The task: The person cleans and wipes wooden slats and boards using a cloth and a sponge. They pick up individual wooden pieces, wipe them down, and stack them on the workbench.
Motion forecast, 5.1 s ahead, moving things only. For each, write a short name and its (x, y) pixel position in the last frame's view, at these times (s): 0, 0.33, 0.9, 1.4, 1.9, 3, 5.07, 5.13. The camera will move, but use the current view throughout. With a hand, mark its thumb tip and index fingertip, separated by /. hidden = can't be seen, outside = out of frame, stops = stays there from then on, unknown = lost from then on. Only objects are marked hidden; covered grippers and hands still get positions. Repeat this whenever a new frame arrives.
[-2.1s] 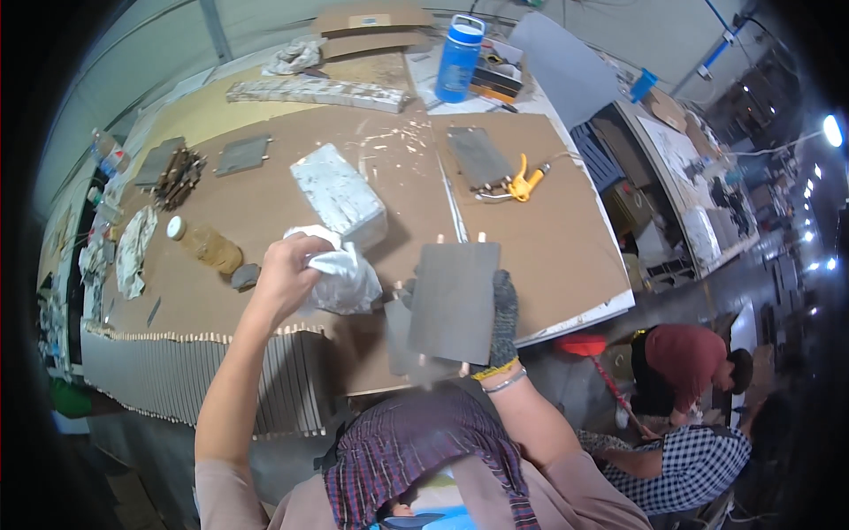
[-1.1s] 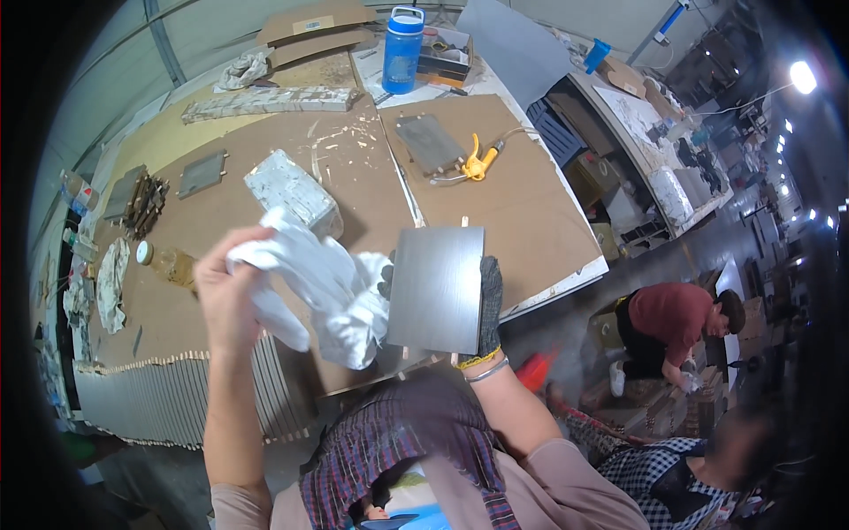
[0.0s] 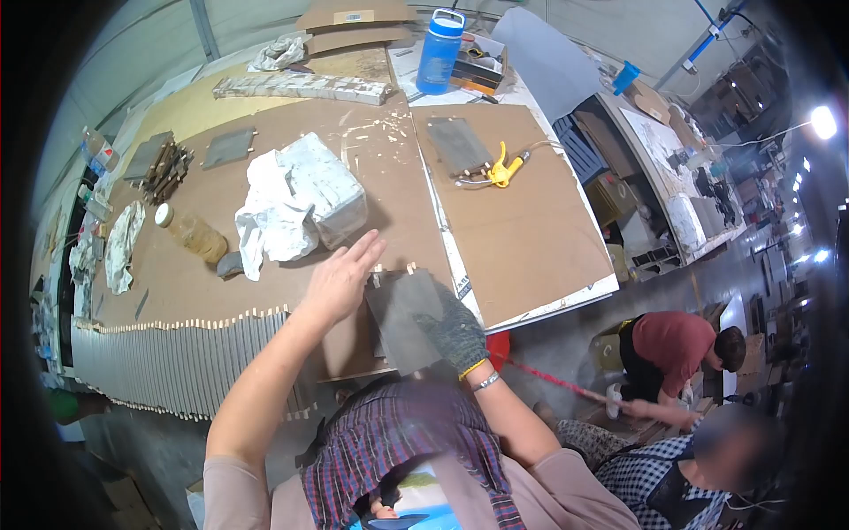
white cloth: (275, 212) (274, 194) (276, 212) (365, 263) (298, 141) (277, 151) hidden hidden
gray wooden board with dowels: (409, 319) (409, 320) (406, 321) (405, 300) stops
left hand: (359, 274)/(372, 246) (298, 220)/(299, 221) (280, 231)/(253, 190) (355, 300)/(360, 282) (263, 150)/(262, 119) (297, 191)/(297, 163) unknown
right hand: (416, 315)/(434, 282) (428, 317)/(440, 296) (425, 330)/(426, 312) (441, 331)/(432, 313) (406, 317)/(419, 301) (459, 367)/(460, 364) (529, 364)/(529, 359) (533, 355)/(533, 353)

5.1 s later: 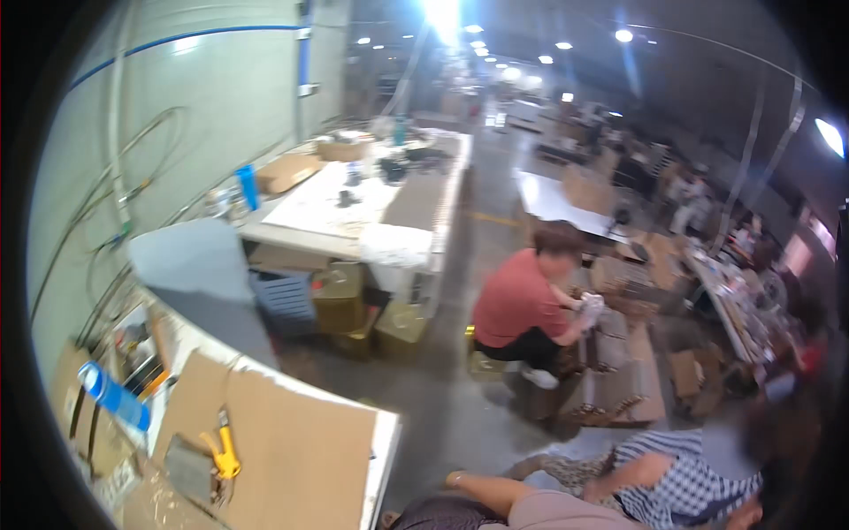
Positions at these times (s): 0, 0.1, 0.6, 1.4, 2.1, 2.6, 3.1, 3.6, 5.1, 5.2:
right hand: (432, 489)/(430, 483) (427, 479)/(427, 473) (365, 428)/(365, 422) (325, 392)/(322, 389) (288, 351)/(269, 385) (310, 398)/(284, 399) (334, 395)/(305, 404) (323, 363)/(299, 399) (342, 396)/(292, 394) (345, 400)/(292, 393)

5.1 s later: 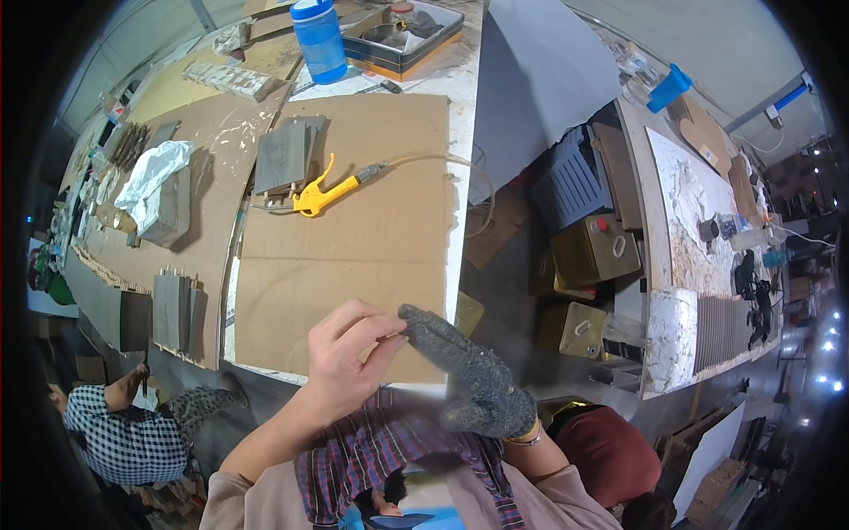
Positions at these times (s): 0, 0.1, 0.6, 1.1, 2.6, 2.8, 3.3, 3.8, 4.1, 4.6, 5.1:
left hand: (393, 335)/(397, 323) (391, 334)/(396, 325) (378, 328)/(383, 327) (338, 297)/(336, 296) (464, 276)/(463, 274) (478, 291)/(478, 278) (482, 318)/(492, 299) (468, 327)/(464, 326) (432, 316)/(429, 324) (392, 327)/(391, 326) (354, 371)/(357, 368)
right hand: (424, 422)/(414, 329) (421, 421)/(414, 329) (416, 418)/(411, 328) (435, 405)/(432, 315) (513, 331)/(524, 284) (505, 334)/(515, 285) (486, 341)/(502, 290) (476, 337)/(494, 284) (500, 335)/(505, 290) (478, 315)/(476, 281) (429, 336)/(423, 300)

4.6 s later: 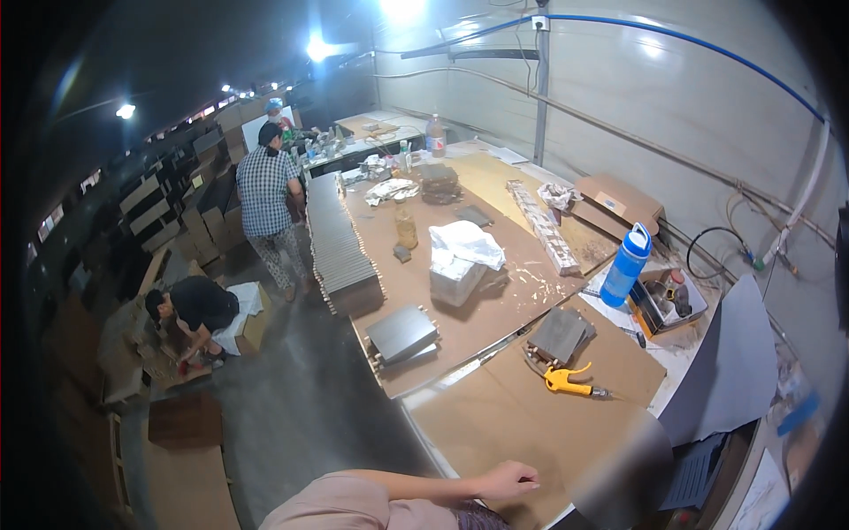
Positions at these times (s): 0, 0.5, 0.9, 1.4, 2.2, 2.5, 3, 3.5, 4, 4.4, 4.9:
left hand: (536, 487)/(533, 486) (488, 490)/(487, 489) (457, 467)/(461, 464) (334, 328)/(329, 313) (328, 352)/(329, 357) (316, 355)/(318, 346) (391, 347)/(406, 332) (395, 355)/(411, 334) (420, 259)/(430, 251) (387, 245)/(393, 246) (416, 248)/(425, 248)
right hand: (598, 514)/(612, 495) (563, 506)/(578, 485) (503, 492)/(512, 476) (424, 378)/(427, 376) (433, 385)/(439, 386) (429, 383)/(433, 386) (418, 355)/(430, 363) (400, 344)/(427, 350) (430, 383)/(454, 385) (393, 343)/(411, 337) (356, 286)/(384, 289)

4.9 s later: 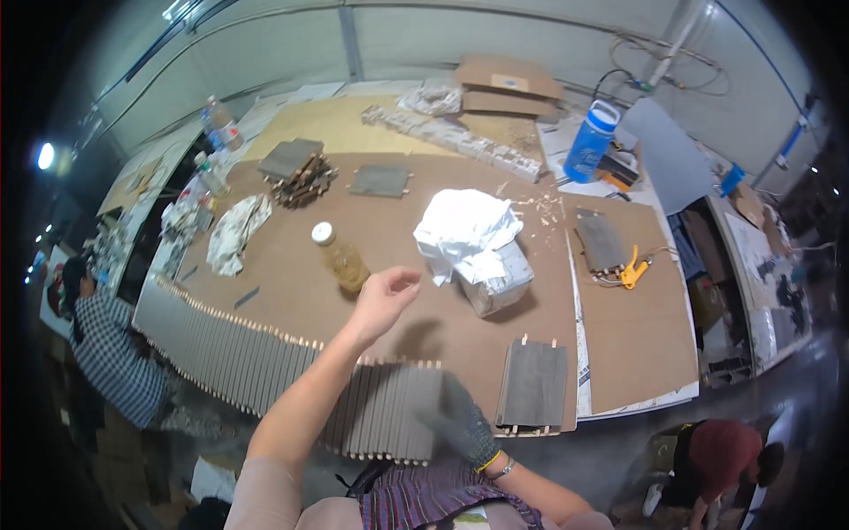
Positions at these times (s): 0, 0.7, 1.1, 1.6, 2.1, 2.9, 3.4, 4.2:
white cloth: (466, 229) (434, 256) (532, 409) (515, 370) (448, 312) (429, 315) stops
gray wooden board with dowels: (438, 413) (452, 413) (474, 364) (499, 442) (502, 421) (452, 439) (425, 452) (446, 432)
left hand: (417, 288)/(415, 275) (387, 253)/(401, 233) (480, 435)/(496, 409) (465, 393)/(494, 386) (462, 380)/(474, 346) (399, 362)/(395, 356) (387, 375)/(385, 374) (384, 303)/(395, 290)
right hand: (420, 412)/(437, 373) (458, 424)/(456, 415) (520, 399)/(507, 380) (540, 404)/(504, 376) (524, 400)/(499, 382) (468, 424)/(438, 418) (447, 467)/(443, 441) (467, 431)/(468, 404)

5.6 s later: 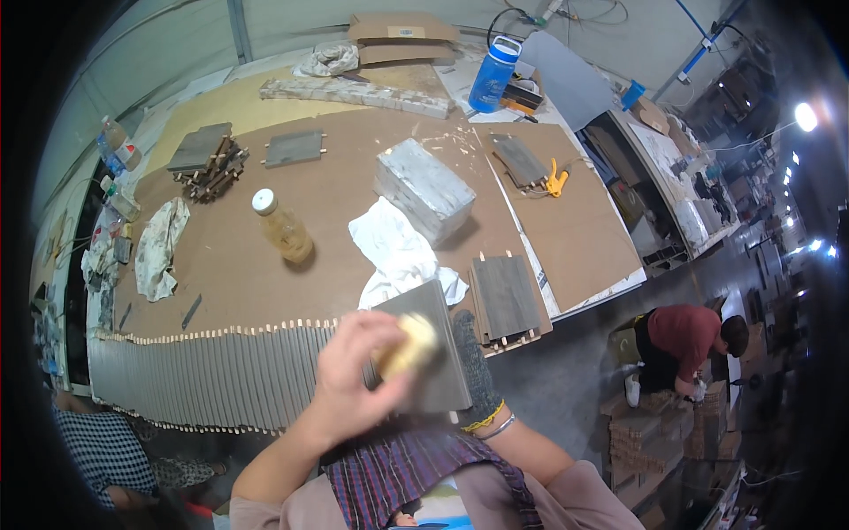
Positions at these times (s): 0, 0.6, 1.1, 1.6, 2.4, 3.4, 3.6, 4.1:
gray wooden board with dowels: (424, 350) (415, 359) (414, 324) (445, 306) (454, 319) (423, 323) (436, 354) (444, 332)
yellow and gray sanding sponge: (409, 344) (384, 284) (453, 365) (415, 344) (350, 328) (371, 313) (420, 313) (469, 399)
left hand: (406, 367)/(400, 338) (384, 311)/(396, 289) (423, 380)/(444, 355) (404, 370)/(418, 342) (341, 349)/(345, 318) (353, 321)/(367, 282) (402, 321)/(411, 287) (442, 413)/(465, 397)
right hand: (456, 328)/(413, 320) (416, 366)/(415, 323) (437, 329)/(414, 304) (486, 293)/(448, 269) (497, 327)/(449, 281) (454, 306)/(432, 281) (431, 317)/(415, 293) (465, 306)/(432, 286)

